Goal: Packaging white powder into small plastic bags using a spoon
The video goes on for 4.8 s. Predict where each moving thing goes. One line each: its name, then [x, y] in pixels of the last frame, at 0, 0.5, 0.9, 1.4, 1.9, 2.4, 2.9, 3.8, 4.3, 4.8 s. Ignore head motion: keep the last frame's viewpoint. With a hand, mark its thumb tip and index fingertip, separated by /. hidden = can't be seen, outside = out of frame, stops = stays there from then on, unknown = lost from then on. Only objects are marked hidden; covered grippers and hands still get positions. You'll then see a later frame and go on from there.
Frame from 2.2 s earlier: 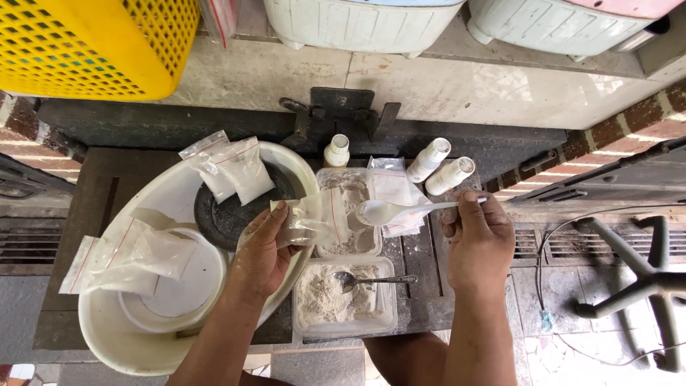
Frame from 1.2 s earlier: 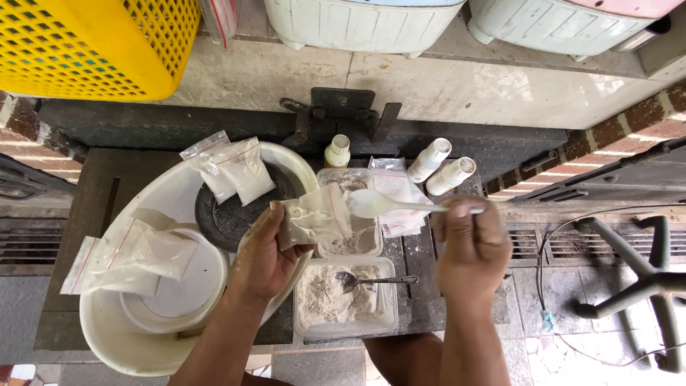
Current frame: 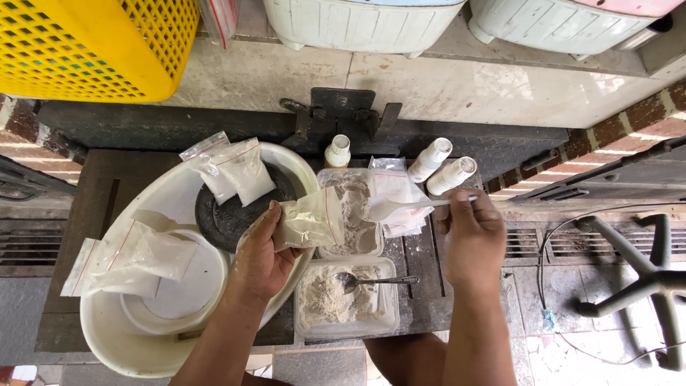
white plastic spoon: [413, 205] [405, 210] [369, 218] [411, 209] [381, 205] [386, 204] [406, 206] [409, 206] [386, 216] [382, 218]
left hand: [275, 203]/[292, 210] [281, 210]/[299, 215] [287, 211]/[306, 209] [272, 205]/[301, 202] [269, 200]/[292, 202] [271, 201]/[292, 206] [275, 205]/[293, 210] [266, 203]/[294, 202] stops
right hand: [464, 195]/[442, 199] [456, 196]/[435, 205] [408, 228]/[400, 224] [469, 212]/[453, 218] [404, 207]/[395, 202] [419, 202]/[405, 199] [468, 196]/[444, 200] [474, 207]/[449, 210] [418, 207]/[403, 208] [406, 212]/[394, 210]

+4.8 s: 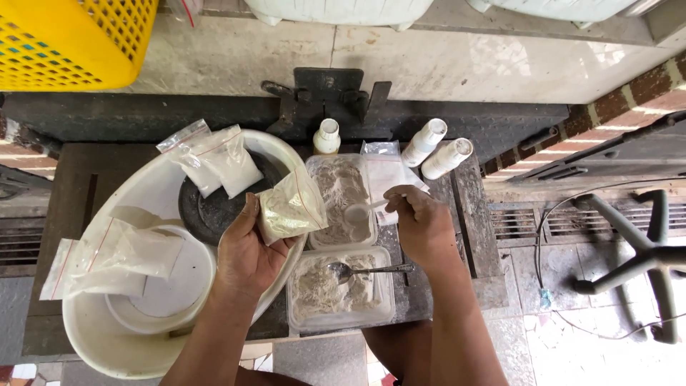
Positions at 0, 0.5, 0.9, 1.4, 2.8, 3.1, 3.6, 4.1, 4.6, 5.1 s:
white plastic spoon: [375, 206] [367, 203] [369, 200] [376, 190] [393, 197] [382, 202] [394, 199] [367, 195] [370, 195] [376, 191]
small clear zip bag of powder: [292, 208] [291, 207] [289, 208] [290, 208] [303, 214] [306, 215] [300, 211] [293, 206] stops
left hand: [248, 195]/[275, 192] [248, 194]/[273, 192] [248, 196]/[272, 192] [248, 196]/[272, 193] [263, 198]/[286, 199] [266, 198]/[288, 199] [257, 198]/[284, 198] [250, 196]/[275, 192] stops
right hand: [400, 199]/[387, 197] [390, 201]/[375, 199] [396, 195]/[383, 195] [405, 186]/[395, 184] [452, 182]/[431, 188] [437, 190]/[414, 199] [448, 201]/[428, 208] [394, 192]/[384, 190] [395, 191]/[387, 189] [403, 186]/[393, 184]

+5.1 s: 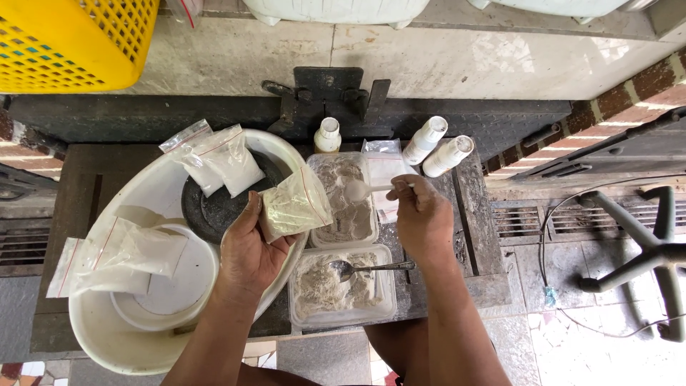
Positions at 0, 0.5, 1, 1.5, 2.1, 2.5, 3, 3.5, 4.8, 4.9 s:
white plastic spoon: [377, 189] [381, 186] [382, 186] [377, 190] [373, 193] [386, 190] [396, 190] [403, 194] [405, 185] [385, 191]
right hand: [404, 184]/[394, 182] [408, 182]/[399, 179] [406, 183]/[397, 180] [400, 187]/[393, 184] [396, 188]/[386, 186] [420, 179]/[408, 181] [438, 178]/[422, 182] [467, 177]/[444, 181] [456, 185]/[433, 185] [425, 191]/[409, 186]

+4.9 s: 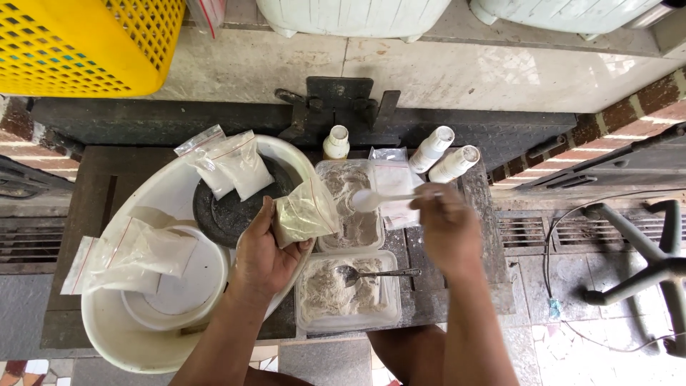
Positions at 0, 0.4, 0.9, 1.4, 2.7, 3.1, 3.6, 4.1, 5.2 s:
white plastic spoon: [392, 198] [383, 202] [384, 201] [383, 202] [396, 200] [413, 203] [399, 205] [390, 210] [380, 198]
right hand: [432, 199]/[416, 194] [413, 199]/[399, 195] [412, 196]/[401, 194] [410, 196]/[400, 195] [434, 189]/[420, 191] [477, 189]/[455, 195] [456, 196]/[432, 201] [434, 218]/[427, 216] [414, 197]/[398, 194]

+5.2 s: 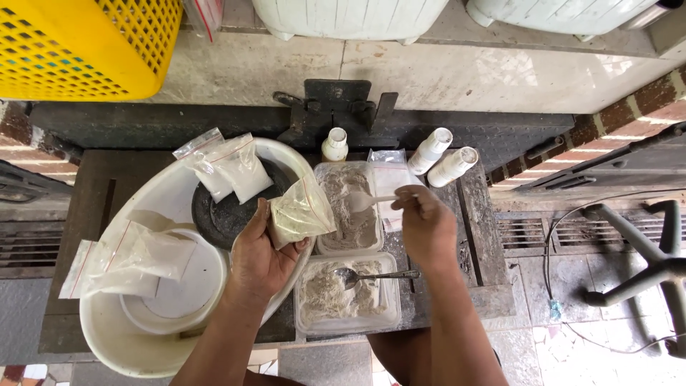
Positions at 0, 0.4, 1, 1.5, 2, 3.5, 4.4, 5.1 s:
white plastic spoon: [378, 199] [412, 197] [389, 208] [404, 192] [362, 200] [379, 194] [378, 201] [389, 197]
left hand: [262, 199]/[285, 204] [266, 200]/[289, 206] [273, 200]/[295, 206] [261, 199]/[290, 199] [257, 198]/[281, 199] [259, 198]/[285, 197] stops
right hand: [412, 199]/[396, 195] [470, 189]/[448, 194] [443, 202]/[418, 209] [451, 199]/[433, 199] [391, 200]/[379, 195] [398, 202]/[388, 194] [400, 204]/[389, 193] [414, 197]/[407, 190]

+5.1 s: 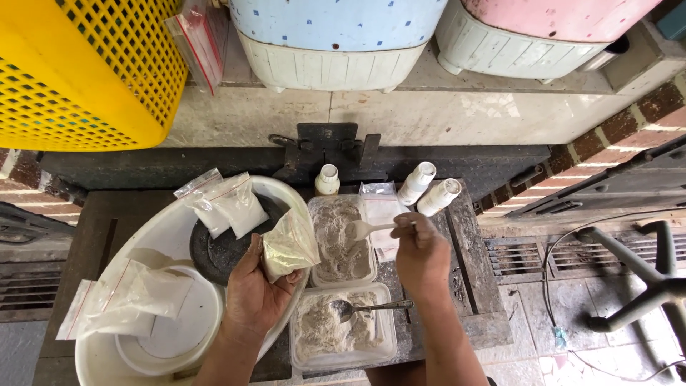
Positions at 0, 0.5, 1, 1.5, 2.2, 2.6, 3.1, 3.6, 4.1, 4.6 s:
white plastic spoon: [379, 227] [403, 226] [385, 232] [347, 251] [374, 242] [365, 229] [373, 225] [394, 229] [352, 244] [370, 230]
small clear zip bag of powder: [288, 246] [297, 247] [304, 251] [308, 253] [303, 255] [298, 248] [299, 248] [302, 248] [307, 252] [299, 249]
left hand: [256, 236]/[281, 228] [261, 236]/[284, 234] [266, 236]/[290, 231] [269, 237]/[294, 234] [262, 235]/[296, 232] [257, 235]/[292, 229] [260, 236]/[287, 230] [262, 236]/[290, 231] [265, 236]/[299, 235] [260, 235]/[292, 229]
right hand: [403, 227]/[397, 220] [454, 220]/[443, 224] [433, 225]/[417, 235] [380, 258]/[372, 268] [419, 244]/[407, 246] [395, 235]/[383, 225] [402, 229]/[389, 223] [448, 221]/[437, 227] [402, 262]/[382, 258] [401, 234]/[391, 224]

